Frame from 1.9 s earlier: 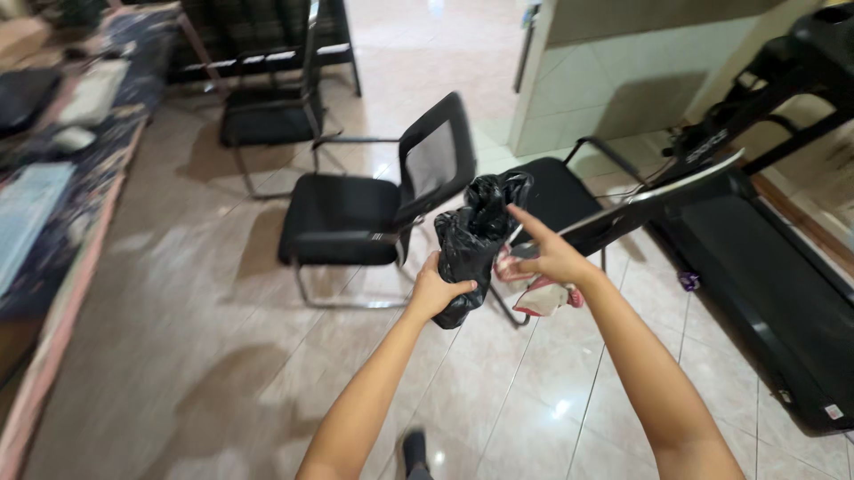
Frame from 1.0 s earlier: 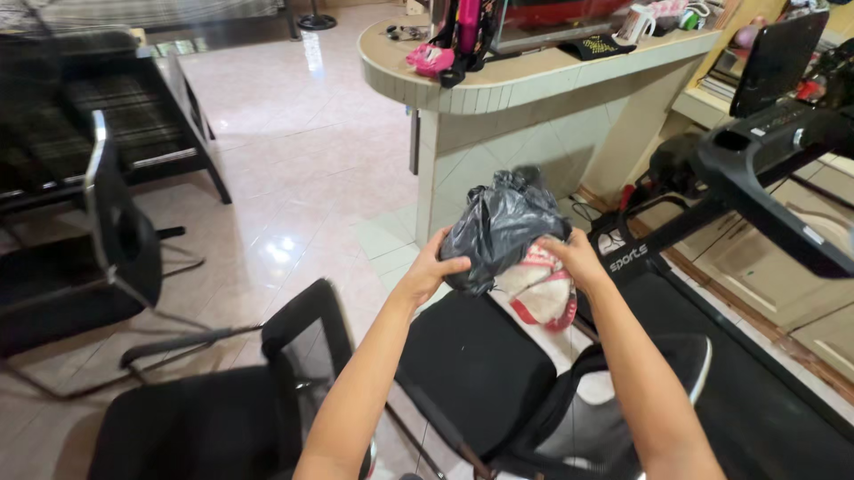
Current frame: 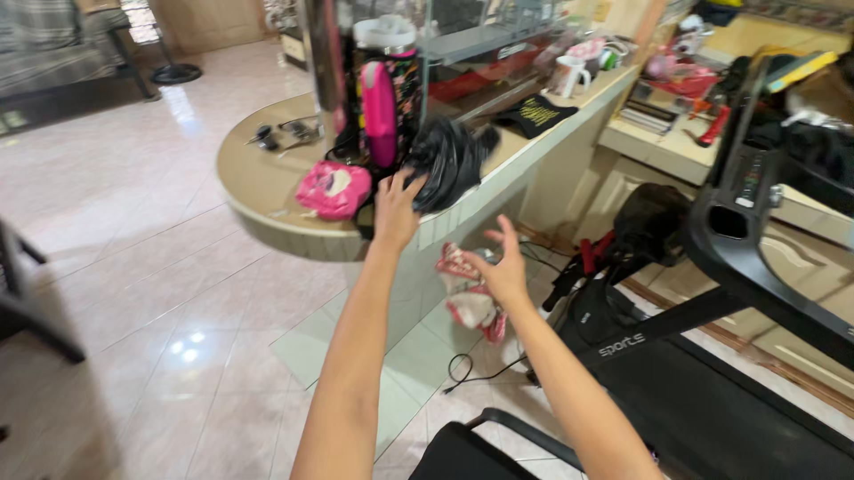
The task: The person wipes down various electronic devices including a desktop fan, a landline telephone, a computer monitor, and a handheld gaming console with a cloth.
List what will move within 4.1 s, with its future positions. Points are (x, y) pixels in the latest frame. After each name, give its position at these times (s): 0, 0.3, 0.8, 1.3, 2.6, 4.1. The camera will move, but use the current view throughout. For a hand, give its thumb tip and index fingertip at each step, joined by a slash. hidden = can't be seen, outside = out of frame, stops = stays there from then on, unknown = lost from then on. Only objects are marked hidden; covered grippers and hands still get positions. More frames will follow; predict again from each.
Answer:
black plastic bag: (448, 163) (420, 158) (420, 158) hidden hidden hidden
red and white patterned cloth: (471, 296) (467, 302) (519, 333) outside hidden hidden
left hand: (414, 213)/(425, 176) (401, 203)/(408, 170) (490, 248)/(483, 197) (777, 479)/(810, 421) unknown
right hand: (465, 256)/(503, 213) (455, 264)/(486, 222) (516, 302)/(553, 258) outside unknown

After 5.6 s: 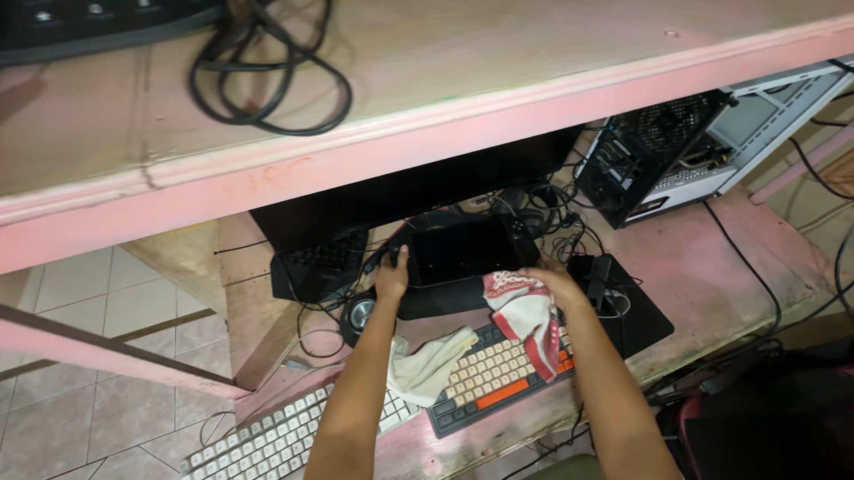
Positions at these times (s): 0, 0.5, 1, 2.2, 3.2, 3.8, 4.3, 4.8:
red and white patterned cloth: (523, 317) (564, 358) (683, 406) (680, 312) (669, 342) stops
white cleaning cloth: (427, 368) (427, 368) (427, 368) (427, 368) (321, 365) (386, 344) (406, 302) (329, 410)
black handheld gaming console: (463, 251) (493, 284) (636, 336) (515, 293) (364, 351) (360, 363) (357, 377) (360, 359)
left hand: (405, 249)/(389, 252) (417, 281)/(411, 272) (558, 313)/(540, 304) (423, 284)/(428, 281) (257, 390)/(277, 366) (272, 391)/(281, 375) (256, 413)/(285, 388) (255, 414)/(287, 383)
right hand: (524, 272)/(538, 253) (567, 320)/(567, 286) (717, 368)/(711, 340) (631, 280)/(639, 274) (337, 394)/(318, 367) (403, 387)/(381, 353) (413, 327)/(401, 297) (380, 422)/(348, 409)

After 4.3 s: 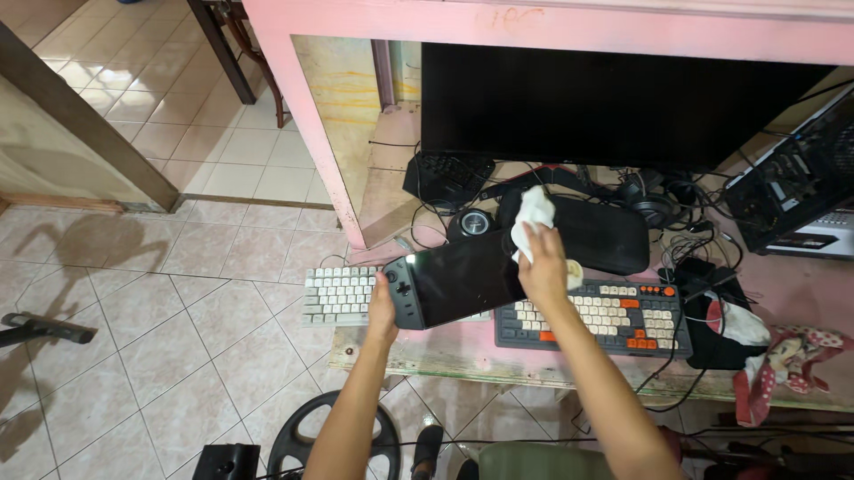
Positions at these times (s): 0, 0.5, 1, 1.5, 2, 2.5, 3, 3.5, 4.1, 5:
white cleaning cloth: (534, 224) (440, 285) (450, 245) (505, 258) (539, 256) (447, 278) (446, 278) (577, 338) (590, 332) (494, 258)
black handheld gaming console: (462, 277) (469, 265) (477, 272) (461, 271) (466, 283) (499, 284) (498, 281) (543, 311) (569, 277) (532, 280)
left hand: (377, 273)/(398, 269) (374, 275)/(401, 265) (386, 269)/(407, 266) (375, 271)/(399, 266) (379, 281)/(399, 274) (418, 270)/(431, 264) (420, 266)/(425, 258) (506, 354)/(543, 326) (495, 285)/(499, 279) (467, 282)/(465, 267)
right hand: (524, 255)/(525, 225) (469, 319)/(448, 296) (463, 279)/(453, 245) (519, 298)/(512, 266) (556, 297)/(548, 262) (462, 321)/(450, 292) (472, 308)/(455, 284) (596, 282)/(588, 278) (603, 287)/(598, 284) (496, 294)/(486, 271)

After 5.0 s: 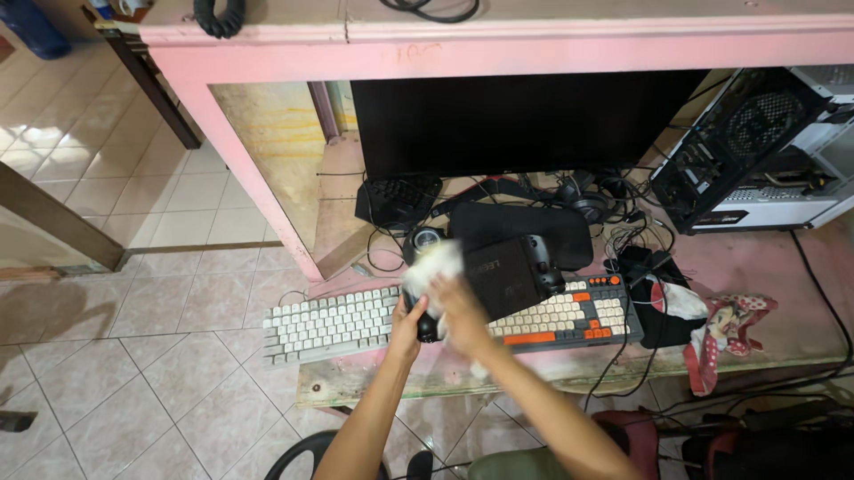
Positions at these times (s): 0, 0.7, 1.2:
white cleaning cloth: (434, 271) (472, 238) (407, 283)
black handheld gaming console: (486, 285) (438, 283) (456, 278)
left hand: (425, 297)/(422, 283) (383, 306)/(384, 293) (391, 304)/(390, 292)
right hand: (454, 305)/(441, 284) (487, 277)/(476, 248) (425, 325)/(406, 304)

